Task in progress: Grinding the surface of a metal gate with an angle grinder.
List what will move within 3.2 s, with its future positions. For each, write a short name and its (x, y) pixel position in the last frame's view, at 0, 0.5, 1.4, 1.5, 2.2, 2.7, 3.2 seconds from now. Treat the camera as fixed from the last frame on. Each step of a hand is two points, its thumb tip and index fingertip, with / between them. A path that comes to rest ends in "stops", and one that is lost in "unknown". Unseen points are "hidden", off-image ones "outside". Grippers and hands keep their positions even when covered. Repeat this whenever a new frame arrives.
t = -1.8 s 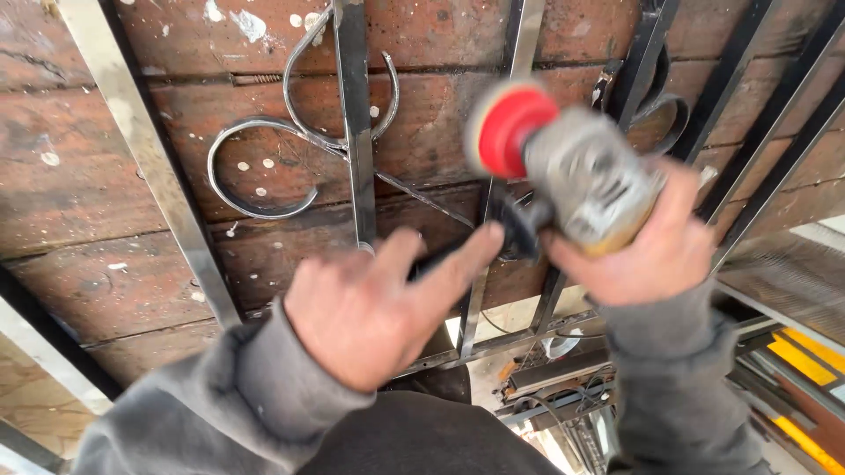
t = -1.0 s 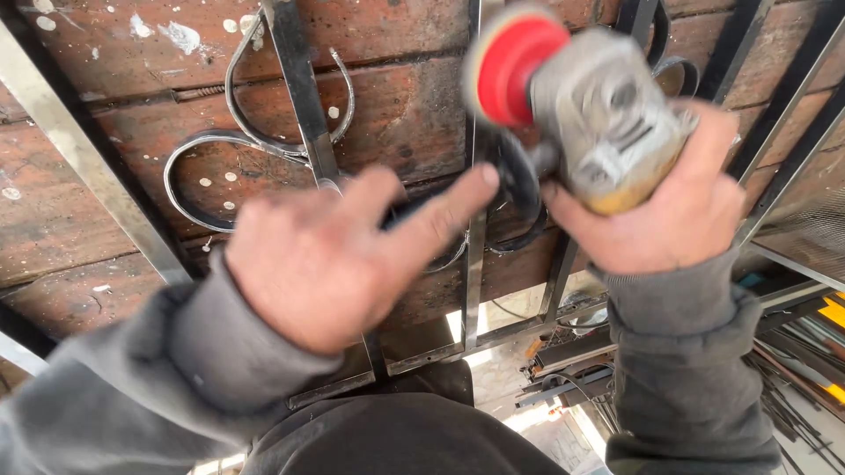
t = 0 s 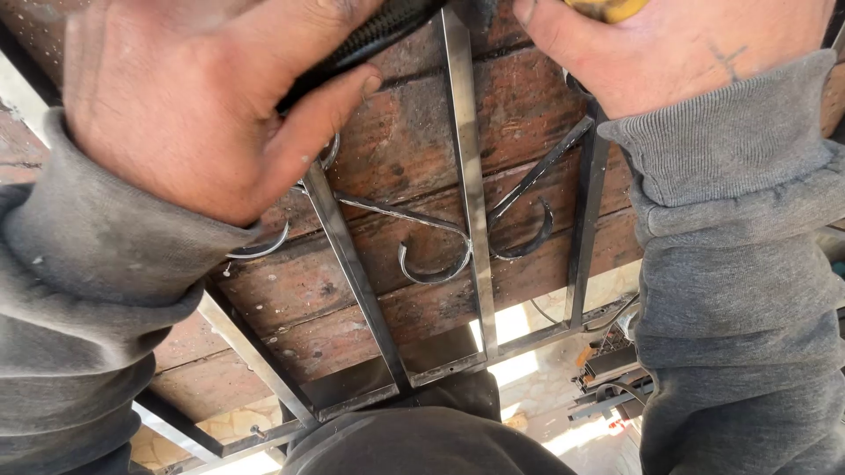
angle grinder with red wire cup brush: (601, 5) (583, 17) (594, 46) (594, 60) (566, 194) (560, 182) (560, 182)
left hand: (348, 89)/(357, 15) (378, 147)/(412, 32) (401, 176)/(443, 81) (399, 190)/(449, 110) (431, 358)/(468, 281) (420, 352)/(472, 283) (428, 334)/(473, 313)
right hand: (573, 64)/(618, 9) (575, 75)/(646, 9) (556, 117)/(695, 6) (545, 136)/(687, 36) (554, 256)/(646, 153) (564, 245)/(650, 128) (566, 271)/(656, 131)

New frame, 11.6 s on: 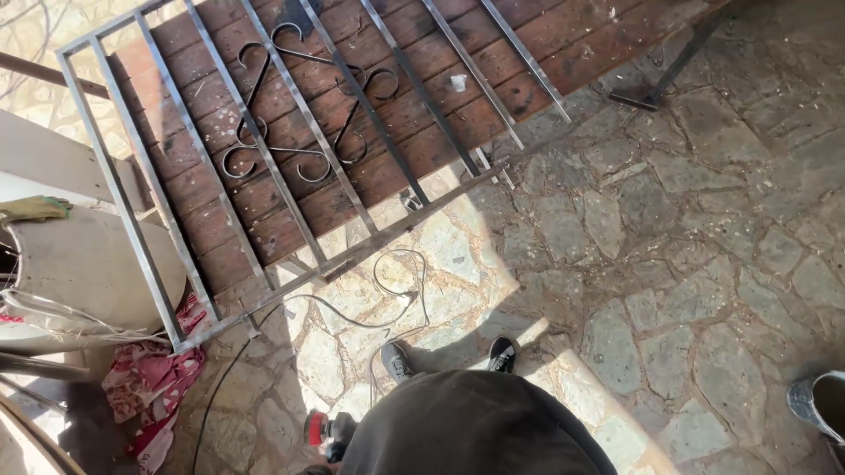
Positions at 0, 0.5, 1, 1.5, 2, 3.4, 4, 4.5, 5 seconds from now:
angle grinder with red wire cup brush: hidden (417, 300) (600, 182) (458, 156) (264, 141) (267, 130) (262, 122) (261, 118) (255, 111)
right hand: (561, 418)/(577, 392) (594, 386)/(601, 372) (596, 214)/(622, 166) (472, 173)/(475, 128) (275, 143)/(268, 116) (284, 142)/(288, 112) (284, 134)/(286, 105) (283, 131)/(285, 101) (280, 127)/(283, 99)

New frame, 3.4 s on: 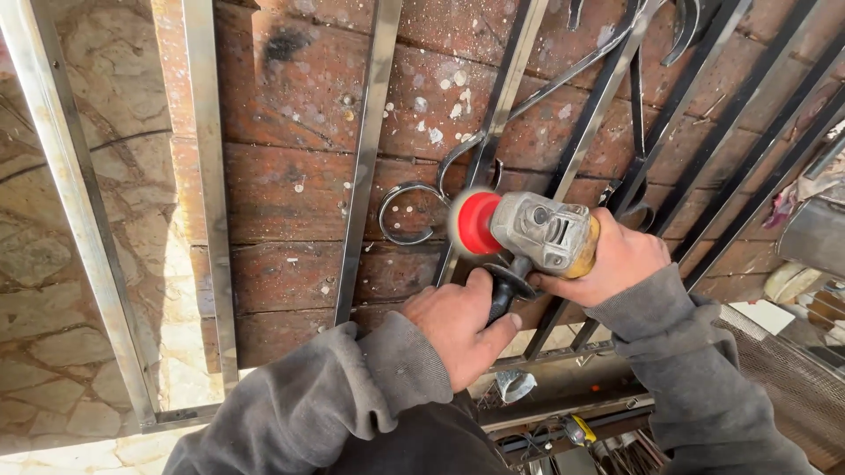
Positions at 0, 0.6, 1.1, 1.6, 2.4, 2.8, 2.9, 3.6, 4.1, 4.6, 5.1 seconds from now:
angle grinder with red wire cup brush: (536, 230) (544, 201) (549, 195) (558, 170) (557, 187) (533, 204) (525, 264) (596, 301) (638, 378) (725, 273) (750, 245)
left hand: (511, 311)/(478, 290) (518, 287)/(481, 266) (522, 281)/(485, 261) (523, 281)/(485, 255) (521, 301)/(487, 270) (495, 312)/(470, 281) (496, 357)/(473, 325) (569, 380)/(548, 363) (614, 437)/(597, 415) (680, 339)/(667, 323) (692, 311)/(684, 285)
right hand: (535, 268)/(586, 211) (546, 248)/(594, 190) (551, 242)/(602, 184) (555, 233)/(609, 184) (549, 240)/(603, 186) (528, 261)/(583, 219) (526, 306)/(571, 260) (589, 339)/(633, 304) (639, 402)/(673, 378) (695, 295)/(755, 269) (714, 277)/(778, 245)

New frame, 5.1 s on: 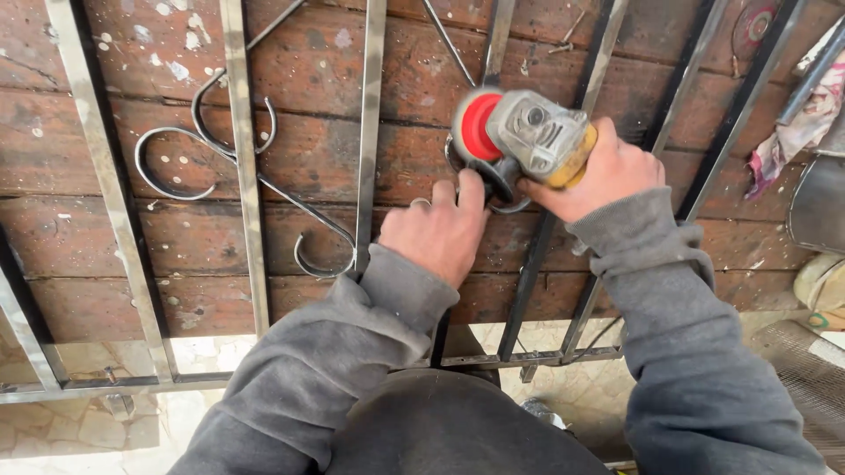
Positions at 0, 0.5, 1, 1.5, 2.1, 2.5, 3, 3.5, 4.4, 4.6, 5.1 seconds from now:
angle grinder with red wire cup brush: (531, 132) (545, 121) (547, 106) (551, 99) (567, 78) (567, 74) (565, 86) (577, 11) (570, 36) (568, 14) (533, 136)
left hand: (482, 219)/(461, 184) (469, 202)/(465, 173) (475, 195)/(470, 163) (491, 177)/(479, 150) (494, 160)/(485, 145) (496, 167)/(488, 155) (503, 171)/(494, 156) (522, 99)/(501, 89) (531, 112)/(497, 94) (517, 124)/(485, 99) (498, 236)/(470, 214)
right hand: (522, 189)/(587, 143) (533, 177)/(603, 135) (540, 166)/(608, 116) (552, 157)/(611, 99) (559, 138)/(622, 82) (556, 141)/(626, 87) (562, 142)/(622, 76) (569, 78)/(632, 20) (562, 94)/(627, 31) (558, 84)/(629, 19) (535, 196)/(583, 144)

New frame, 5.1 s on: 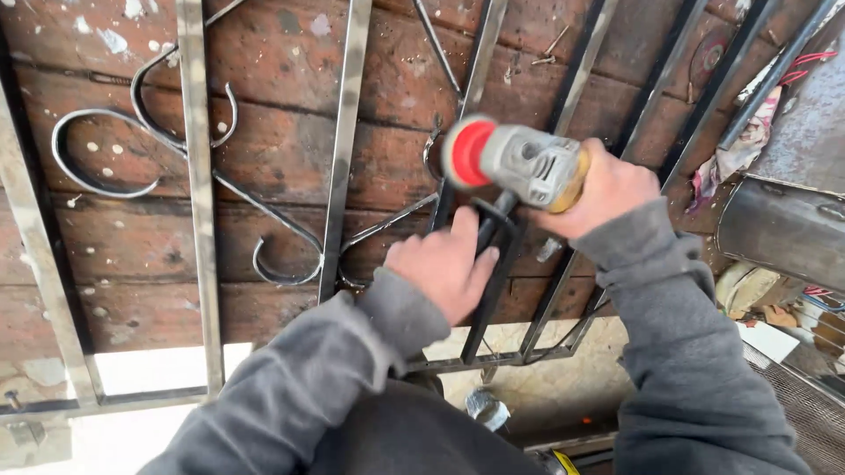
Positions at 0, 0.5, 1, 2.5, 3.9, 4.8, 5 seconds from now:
angle grinder with red wire cup brush: (524, 162) (541, 175) (546, 164) (558, 173) (538, 182) (553, 165) (533, 180)
left hand: (490, 262)/(462, 239) (515, 265)/(480, 247) (521, 265)/(485, 244) (533, 281)/(504, 251) (501, 283)/(471, 251) (504, 271)/(479, 236) (497, 281)/(471, 250)
right hand: (521, 219)/(568, 171) (536, 222)/(580, 167) (546, 220)/(583, 160) (565, 220)/(593, 162) (543, 223)/(599, 165) (552, 230)/(596, 169) (542, 225)/(590, 167)

